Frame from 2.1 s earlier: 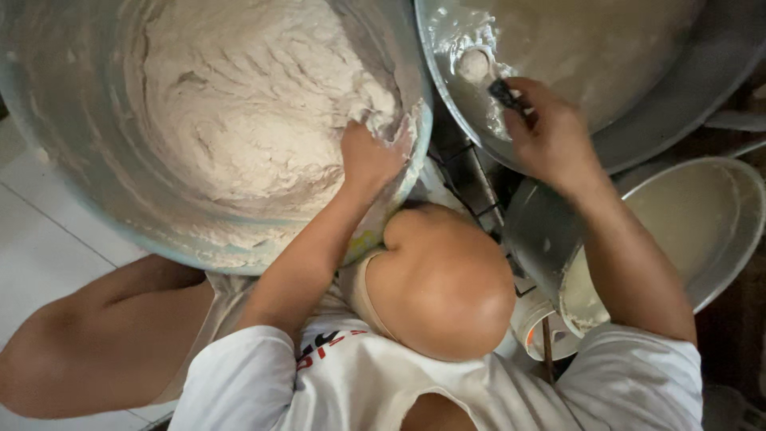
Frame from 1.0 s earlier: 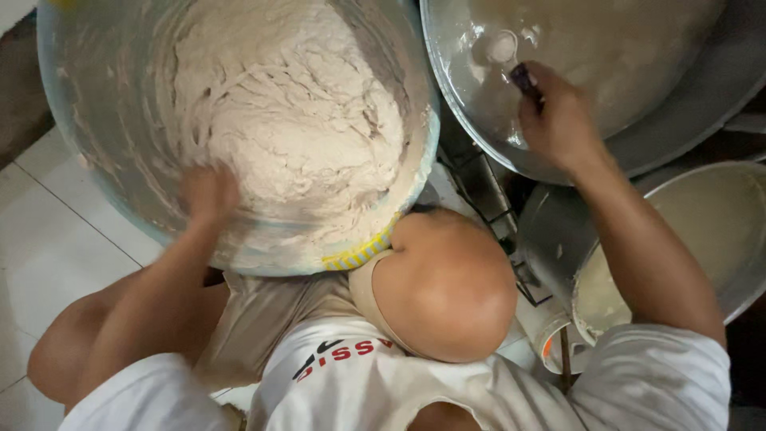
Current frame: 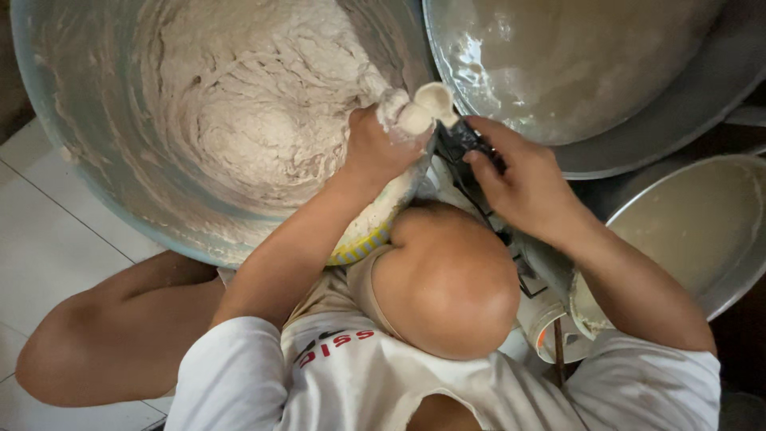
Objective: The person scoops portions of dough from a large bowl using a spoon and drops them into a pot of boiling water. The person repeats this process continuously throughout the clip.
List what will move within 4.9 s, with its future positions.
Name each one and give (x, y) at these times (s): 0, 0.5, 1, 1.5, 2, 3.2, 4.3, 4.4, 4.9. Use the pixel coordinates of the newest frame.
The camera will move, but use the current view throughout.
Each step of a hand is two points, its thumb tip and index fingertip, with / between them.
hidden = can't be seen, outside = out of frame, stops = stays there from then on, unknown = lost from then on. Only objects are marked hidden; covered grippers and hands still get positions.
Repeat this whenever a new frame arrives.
white scoop spoon with black handle: (455, 127) (495, 100) (453, 132) (447, 141) (492, 63) (491, 90) (508, 83) (520, 76) (439, 137)
mass of pale dough: (263, 96) (270, 93) (269, 100) (290, 108) (285, 90) (262, 95) (272, 103) (271, 104) (263, 107)
left hand: (431, 125)/(416, 112) (408, 113)/(367, 107) (429, 124)/(411, 114) (262, 69)/(229, 66) (325, 211)/(324, 184) (411, 120)/(374, 114) (414, 113)/(381, 110) (412, 115)/(398, 103) (428, 119)/(420, 112)
right hand: (471, 157)/(470, 122) (505, 132)/(504, 99) (472, 154)/(469, 117) (467, 164)/(453, 134) (500, 94)/(499, 62) (500, 127)/(498, 89) (518, 116)/(519, 79) (530, 108)/(533, 72) (457, 160)/(453, 122)

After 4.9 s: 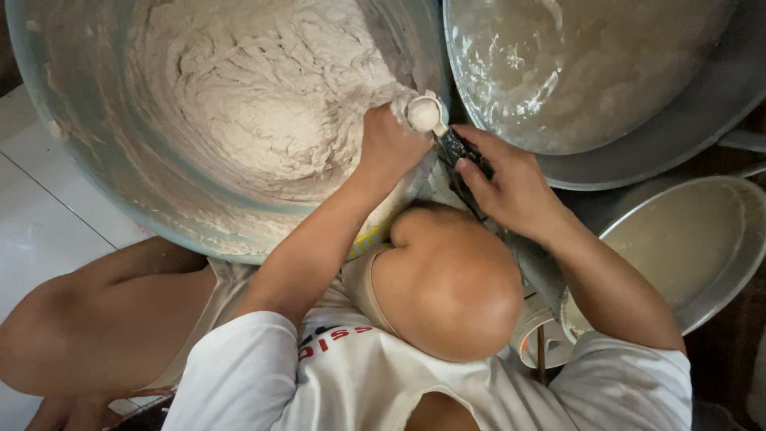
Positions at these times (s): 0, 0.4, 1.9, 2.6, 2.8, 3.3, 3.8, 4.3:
white scoop spoon with black handle: (445, 138) (488, 85) (530, 78) (479, 119) (522, 89) (456, 136) (489, 90) (541, 37)
mass of pale dough: (266, 93) (269, 83) (271, 94) (265, 87) (273, 93) (266, 96) (283, 90) (271, 86)
left hand: (433, 119)/(426, 112) (381, 72)/(338, 75) (420, 106)/(403, 99) (423, 115)/(402, 105) (421, 112)/(394, 102) (435, 123)/(427, 114) (362, 136)/(331, 135) (419, 114)/(397, 96)
right hand: (462, 162)/(461, 124) (499, 108)/(493, 83) (534, 109)/(539, 77) (494, 148)/(489, 117) (528, 122)/(534, 87) (473, 163)/(471, 128) (504, 119)/(498, 93) (541, 76)/(550, 48)

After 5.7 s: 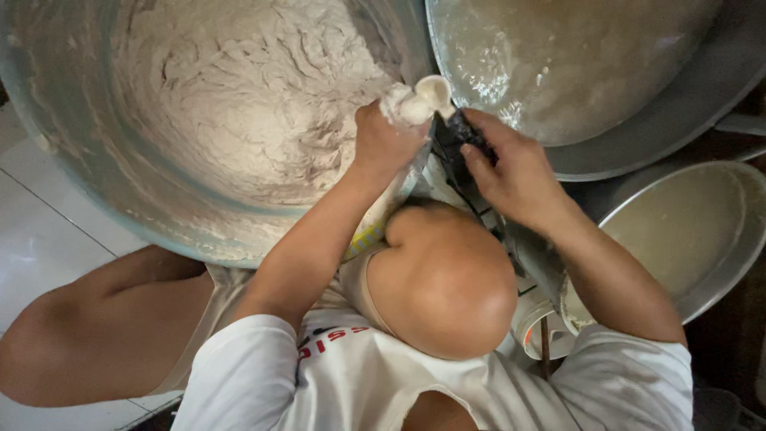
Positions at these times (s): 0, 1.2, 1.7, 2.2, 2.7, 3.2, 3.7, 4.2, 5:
white scoop spoon with black handle: (454, 120) (441, 132) (500, 36) (476, 102) (472, 113) (468, 117) (478, 102) (477, 114) (516, 60)
left hand: (430, 113)/(420, 105) (427, 112)/(415, 106) (385, 65)/(345, 62) (425, 104)/(411, 100) (411, 97)/(377, 82) (424, 107)/(409, 111) (412, 115)/(383, 99) (422, 113)/(408, 114) (413, 112)/(394, 101)
right hand: (470, 148)/(469, 111) (456, 155)/(447, 122) (505, 69)/(515, 31) (497, 122)/(494, 100) (486, 135)/(480, 107) (485, 142)/(484, 108) (489, 133)/(484, 99) (493, 141)/(491, 107) (519, 87)/(524, 53)

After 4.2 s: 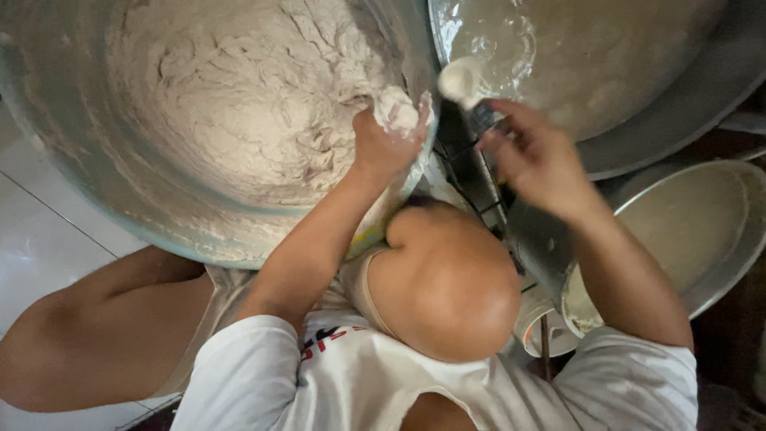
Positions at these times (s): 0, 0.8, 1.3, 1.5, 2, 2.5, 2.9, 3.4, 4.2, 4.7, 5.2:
white scoop spoon with black handle: (479, 110) (518, 55) (442, 139) (459, 112) (577, 34) (543, 144) (566, 99) (521, 88) (514, 115) (464, 144) (515, 116)
mass of pale dough: (245, 98) (257, 91) (251, 98) (264, 107) (283, 94) (292, 96) (282, 85) (287, 90) (281, 91) (287, 104) (281, 96)
left hand: (423, 110)/(409, 110) (413, 108)/(394, 97) (424, 120)/(415, 111) (345, 79)/(308, 69) (370, 132)/(350, 132) (195, 31)/(172, 30) (256, 172)/(254, 170) (402, 103)/(393, 88) (407, 115)/(369, 103) (431, 132)/(420, 125) (407, 117)/(374, 108)
right hand: (495, 138)/(493, 103) (522, 83)/(527, 49) (460, 159)/(453, 132) (486, 136)/(474, 104) (568, 70)/(586, 41) (540, 167)/(556, 140) (563, 132)/(573, 108) (528, 124)/(529, 95) (521, 148)/(524, 110) (478, 173)/(478, 137) (520, 150)/(522, 112)

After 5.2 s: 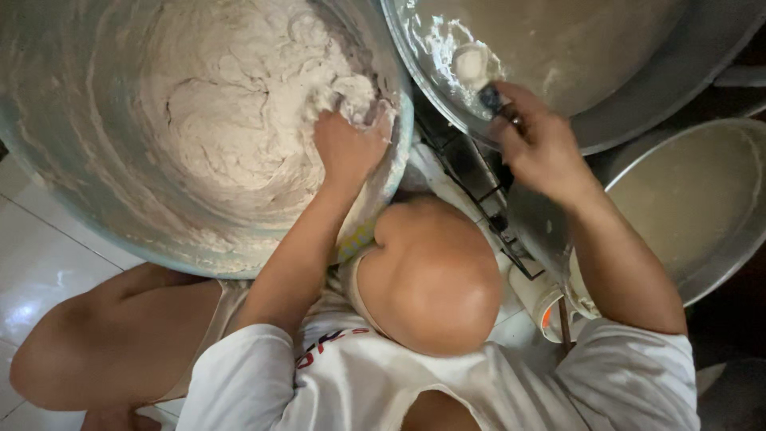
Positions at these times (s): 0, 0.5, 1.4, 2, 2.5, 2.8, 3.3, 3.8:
white scoop spoon with black handle: (488, 93) (443, 130) (494, 16) (452, 92) (420, 132) (409, 130) (493, 138) hidden
mass of pale dough: (257, 105) (256, 119) (260, 91) (256, 92) (258, 101) (258, 98) (242, 67) (224, 16)
left hand: (385, 110)/(352, 105) (405, 122)/(392, 112) (370, 109)/(347, 94) (387, 92)/(376, 92) (403, 113)/(393, 105) (367, 113)/(346, 99) (309, 114)/(291, 92) (285, 88)/(262, 82)
right hand: (498, 127)/(496, 89) (466, 157)/(463, 121) (499, 51)/(513, 17) (467, 123)/(474, 98) (440, 156)/(434, 124) (433, 155)/(419, 125) (490, 168)/(505, 133) (642, 379)/(649, 395)

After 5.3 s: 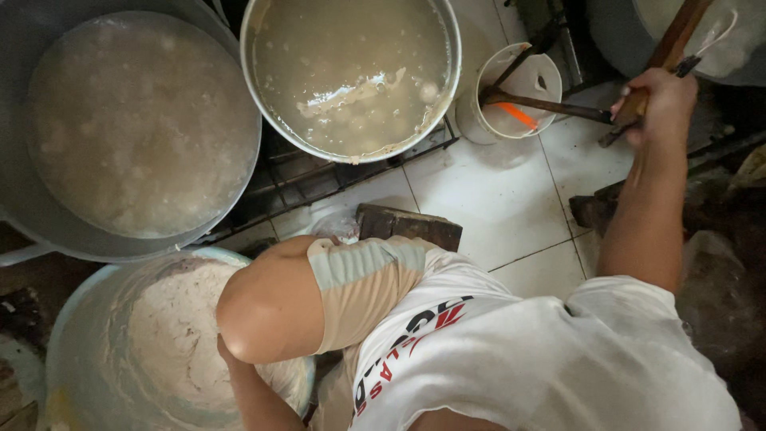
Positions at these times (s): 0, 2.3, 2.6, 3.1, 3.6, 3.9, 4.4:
white scoop spoon with black handle: (689, 62) hidden (237, 123) (212, 159) (248, 248) (242, 195) (239, 238)
mass of pale dough: (186, 333) (244, 313) (243, 306) (218, 336) (226, 338) (234, 335) (222, 349)
left hand: (243, 310)/(232, 322) (212, 361)/(216, 372) (289, 335)/(279, 337) (239, 248)/(236, 257) (267, 246)/(258, 251) (258, 248)/(264, 272) (251, 244)/(242, 249)

